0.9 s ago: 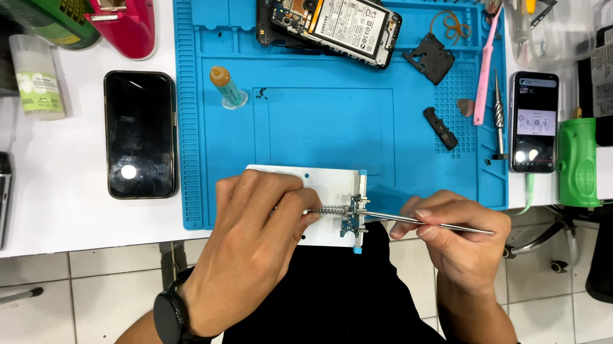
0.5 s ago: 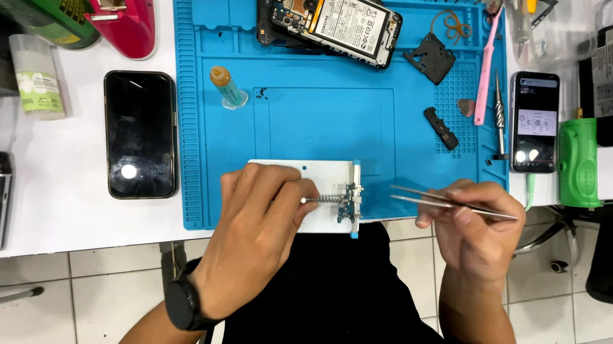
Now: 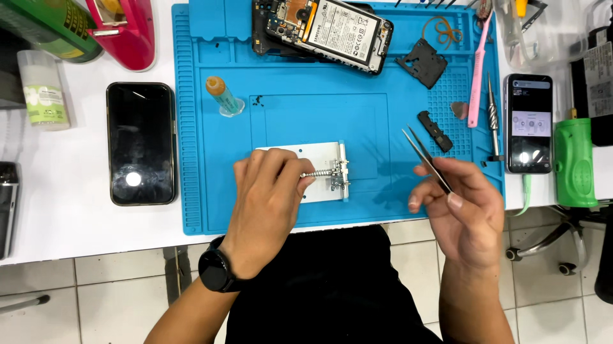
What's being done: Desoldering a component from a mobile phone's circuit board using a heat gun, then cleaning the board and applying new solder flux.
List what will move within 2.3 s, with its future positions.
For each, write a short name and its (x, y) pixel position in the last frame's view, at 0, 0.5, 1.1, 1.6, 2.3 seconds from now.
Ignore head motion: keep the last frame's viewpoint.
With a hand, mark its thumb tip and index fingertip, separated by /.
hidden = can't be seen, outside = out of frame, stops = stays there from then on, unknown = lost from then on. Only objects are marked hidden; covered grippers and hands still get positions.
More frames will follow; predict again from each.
metal tweezers: (428, 162) (431, 162) (412, 144) stops
left hand: (312, 174)/(309, 172) (315, 184)/(288, 197) (295, 175)/(290, 173) (312, 182)/(306, 173) (307, 183)/(303, 174)
right hand: (451, 198)/(439, 163) (426, 168)/(436, 155) (414, 147)/(416, 140) (413, 152)/(415, 142) (441, 153)/(446, 144)

